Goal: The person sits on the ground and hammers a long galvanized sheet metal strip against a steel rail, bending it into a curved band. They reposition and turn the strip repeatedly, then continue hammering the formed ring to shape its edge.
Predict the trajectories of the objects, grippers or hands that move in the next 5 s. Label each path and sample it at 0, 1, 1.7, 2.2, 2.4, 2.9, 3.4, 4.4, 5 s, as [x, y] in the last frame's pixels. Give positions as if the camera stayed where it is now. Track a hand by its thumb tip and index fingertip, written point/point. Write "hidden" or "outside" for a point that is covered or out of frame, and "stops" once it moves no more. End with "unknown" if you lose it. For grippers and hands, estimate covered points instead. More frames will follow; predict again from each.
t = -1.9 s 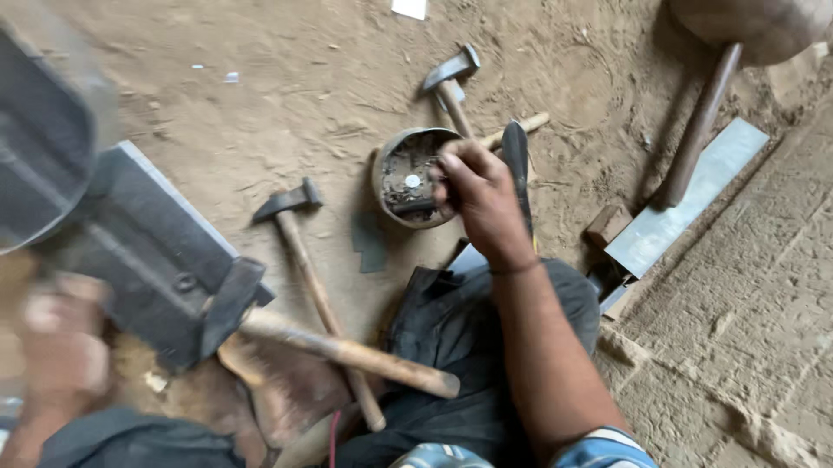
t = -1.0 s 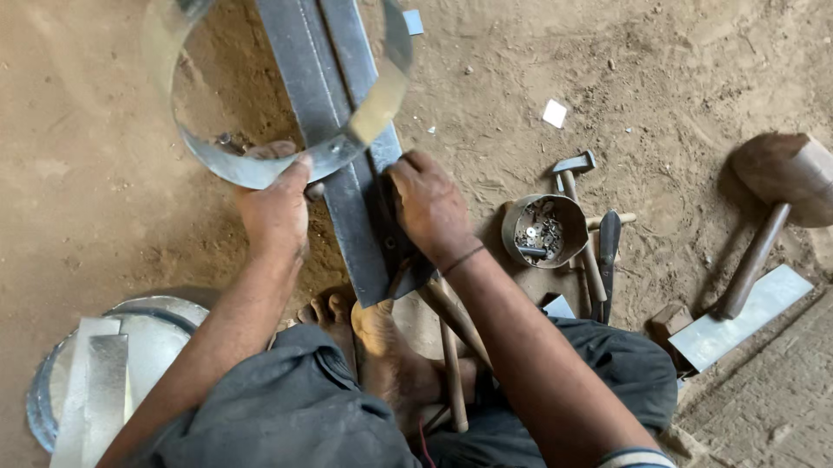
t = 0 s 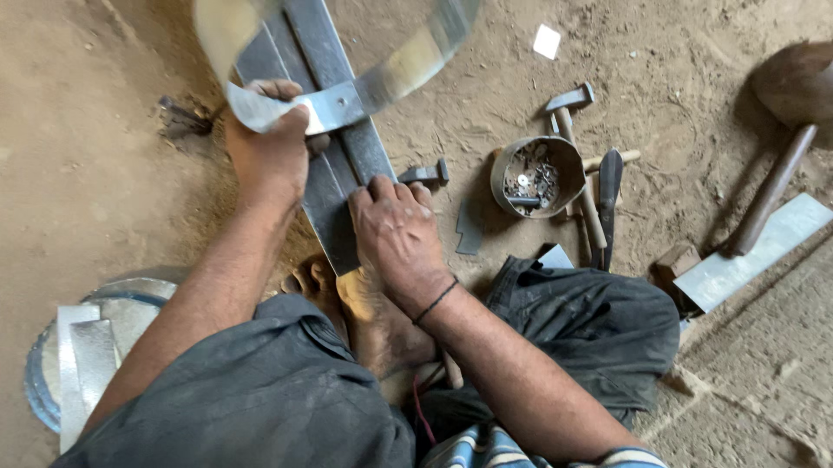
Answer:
galvanized sheet metal ring: [332, 39] [381, 44] [382, 34] [396, 46] [393, 53] [398, 55] [393, 52] [372, 45] [387, 50]
hammer with thick wooden handle: [437, 277] [437, 277] [563, 198] [436, 166] [445, 173] [370, 70] [376, 81] outside [806, 280]
left hand: [301, 112]/[291, 91] [310, 116]/[311, 97] [316, 112]/[300, 88] [325, 105]/[303, 76] [321, 112]/[297, 80] [333, 117]/[294, 76] [328, 116]/[308, 95] [316, 118]/[298, 100] [325, 118]/[294, 94]
right hand: [366, 213]/[365, 208] [362, 133]/[372, 97] [554, 252]/[531, 272] [444, 176]/[444, 207] [445, 196]/[446, 221] [373, 122]/[393, 107] [378, 128]/[396, 115] [821, 276]/[742, 287] [716, 228]/[662, 247]

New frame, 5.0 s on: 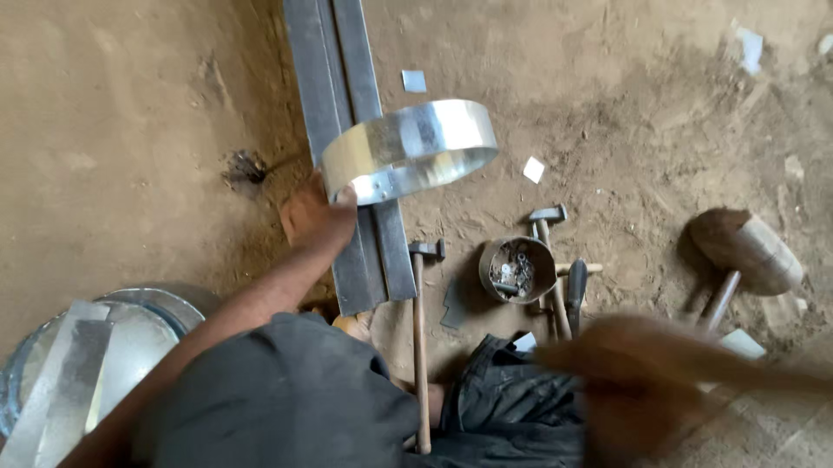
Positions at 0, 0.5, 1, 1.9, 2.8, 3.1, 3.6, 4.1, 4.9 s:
galvanized sheet metal ring: [409, 149] [406, 151] [347, 181] [387, 304] outside outside outside stops
steel rail: [349, 143] [349, 143] [349, 143] [349, 143] [349, 143] [349, 143] [349, 143] [336, 112] [315, 95]
hammer with thick wooden handle: [716, 367] [441, 305] [455, 348] stops
round metal tin of rivets: [517, 269] [517, 269] [517, 269] [517, 269] [498, 273] [545, 265] [629, 277] stops
left hand: [347, 189]/[326, 166] [344, 192]/[339, 176] [277, 221]/[291, 227] [335, 209]/[331, 244] outside/[26, 256] [187, 262]/[166, 242] [398, 312]/[391, 306] [406, 303]/[397, 298] [380, 309]/[366, 309]
right hand: [656, 327]/[615, 339] [447, 330]/[447, 350] [463, 239]/[462, 226] [477, 215]/[473, 267] [506, 295]/[507, 295] [555, 287]/[551, 287] [633, 277]/[630, 266] [592, 305]/[605, 297] [563, 295]/[574, 286]

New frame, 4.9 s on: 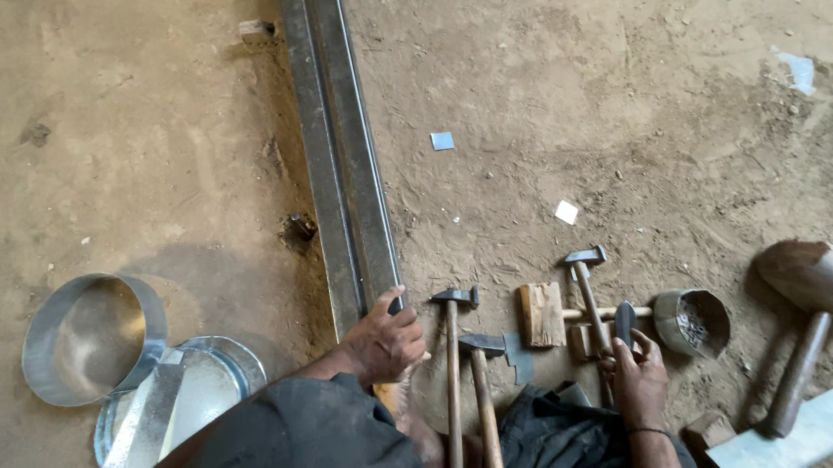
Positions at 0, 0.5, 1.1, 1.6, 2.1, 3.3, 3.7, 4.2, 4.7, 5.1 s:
galvanized sheet metal ring: [94, 339] [94, 339] [128, 321] [315, 184] [663, 372] [190, 354] [183, 318] [224, 281] [224, 266] [205, 289]
hammer with thick wooden handle: [484, 396] [484, 396] [484, 396] [484, 396] [484, 396] [456, 405] [497, 310] [506, 300] stops
cross-peen hammer with long slim handle: [453, 371] [453, 371] [453, 371] [453, 371] [453, 371] [453, 371] [453, 371] [443, 369] [444, 382] [438, 380]
left hand: [418, 356]/[404, 356] [391, 357]/[379, 356] [164, 323]/[198, 321] [264, 219]/[257, 245] [408, 195]/[434, 266] [256, 142]/[269, 154] [230, 119]/[254, 150] [264, 136]/[269, 149] [301, 192]/[310, 208] [299, 226]/[306, 249]
right hand: [617, 342]/[629, 332] [609, 333]/[613, 326] [571, 292]/[584, 284] [501, 248]/[508, 192] [612, 290]/[598, 256] [442, 391]/[470, 366] [481, 318]/[504, 302] [431, 374]/[444, 362] [394, 342]/[412, 312] [434, 389]/[448, 371]

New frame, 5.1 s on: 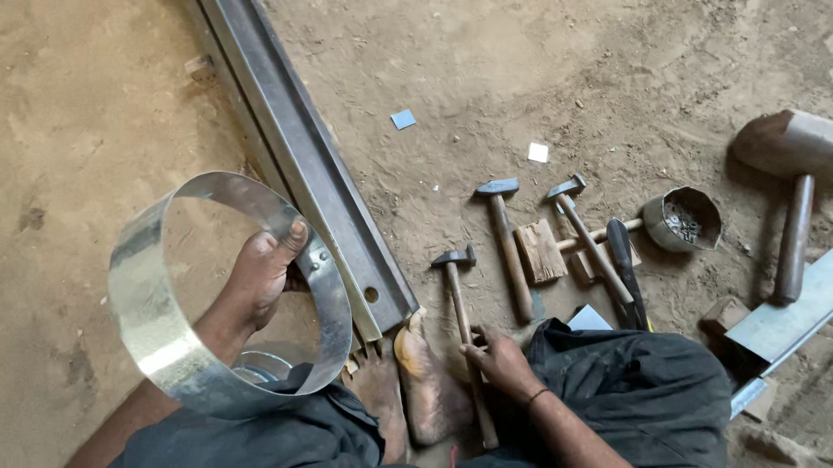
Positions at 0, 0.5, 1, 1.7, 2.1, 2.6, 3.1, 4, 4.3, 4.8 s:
galvanized sheet metal ring: [228, 295] [375, 264] [387, 206] [397, 213] [398, 213] [401, 212] [402, 212] [405, 212] [406, 214] [437, 235]
cross-peen hammer with long slim handle: [466, 338] [472, 336] [483, 347] [406, 292] [402, 278] [405, 280] [406, 280] [407, 277] [467, 342] [480, 338]
left hand: [296, 228]/[310, 249] [315, 237]/[315, 203] [341, 242]/[321, 218] [347, 248]/[320, 217] [348, 245]/[321, 212] [349, 243]/[323, 209] [349, 242]/[326, 210] [355, 241]/[328, 205] [353, 245]/[335, 215] [387, 228]/[363, 203]
right hand: [465, 348]/[474, 329] [470, 348]/[474, 326] [486, 375]/[487, 381] [401, 288]/[398, 312] [398, 283]/[401, 307] [401, 288]/[401, 312] [403, 283]/[407, 307] [404, 279]/[405, 304] [462, 357]/[471, 368] [431, 267]/[413, 261]

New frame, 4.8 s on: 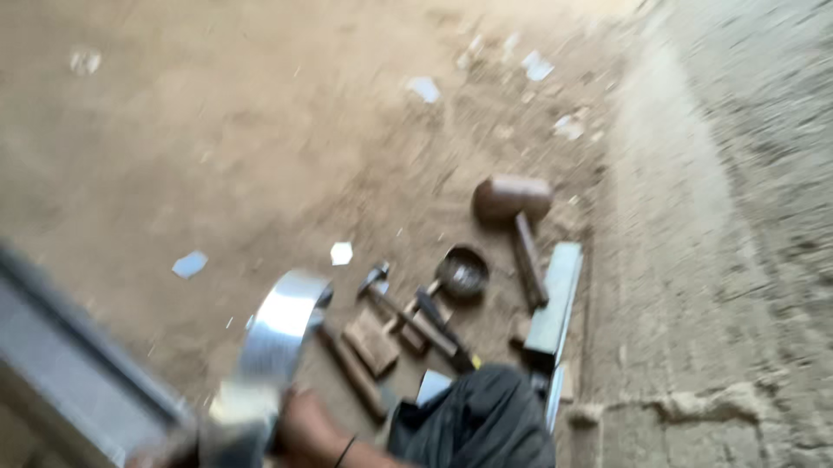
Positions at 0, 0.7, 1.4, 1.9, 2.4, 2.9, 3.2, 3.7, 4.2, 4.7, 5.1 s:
galvanized sheet metal ring: [271, 364] outside [143, 459] [118, 422] [115, 422] [128, 430] [131, 435] [126, 441] [147, 446] [139, 452] outside
cross-peen hammer with long slim handle: [359, 441] [374, 427] [265, 408] [252, 405] [272, 364] [246, 408] [243, 410] [289, 362] [262, 400] [298, 375] [266, 426]
left hand: [209, 383]/[173, 367] [142, 415]/[153, 430] [143, 389]/[168, 393] [131, 366]/[172, 360] [121, 360]/[164, 350] [124, 367]/[159, 365] [124, 372]/[155, 371] [125, 374]/[153, 374] [130, 382]/[151, 380] [132, 389]/[152, 387] [119, 398]/[136, 393]
right hand: [284, 392]/[263, 395] [387, 432]/[381, 404] [308, 450]/[320, 456] [275, 427]/[289, 439] [271, 400]/[278, 420] [266, 426]/[278, 438] [265, 423]/[281, 436] [284, 407]/[295, 433] [297, 421]/[304, 440] [299, 406]/[304, 435] [282, 443]/[302, 457]

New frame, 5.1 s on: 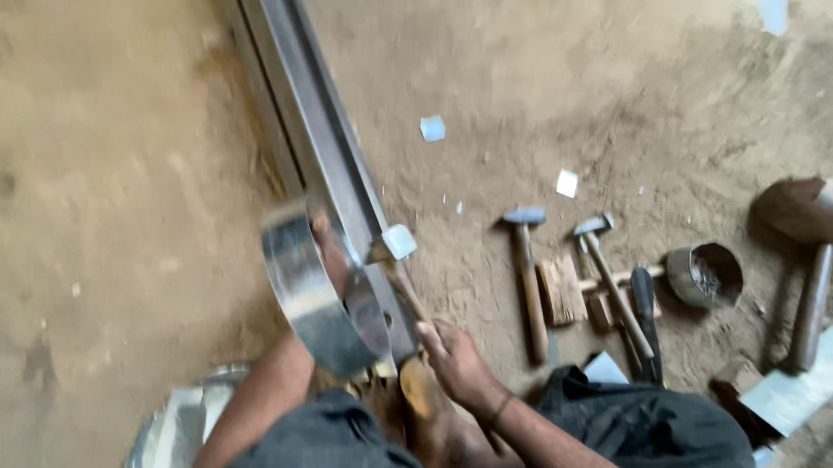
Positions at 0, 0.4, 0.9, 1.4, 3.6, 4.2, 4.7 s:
galvanized sheet metal ring: [324, 286] [321, 290] [329, 307] [330, 308] [383, 236] [314, 262] [323, 273]
cross-peen hammer with long slim handle: [416, 309] [432, 296] [420, 331] [457, 330] hidden [423, 284] [414, 309]
left hand: [326, 220]/[334, 223] [325, 223]/[333, 225] [326, 228]/[333, 229] [327, 233]/[333, 232] [360, 196]/[361, 192] [344, 214]/[348, 208] [346, 219]/[348, 200]
right hand: [425, 332]/[432, 353] [433, 337]/[434, 366] [437, 345]/[429, 361] [447, 357]/[437, 372] unknown

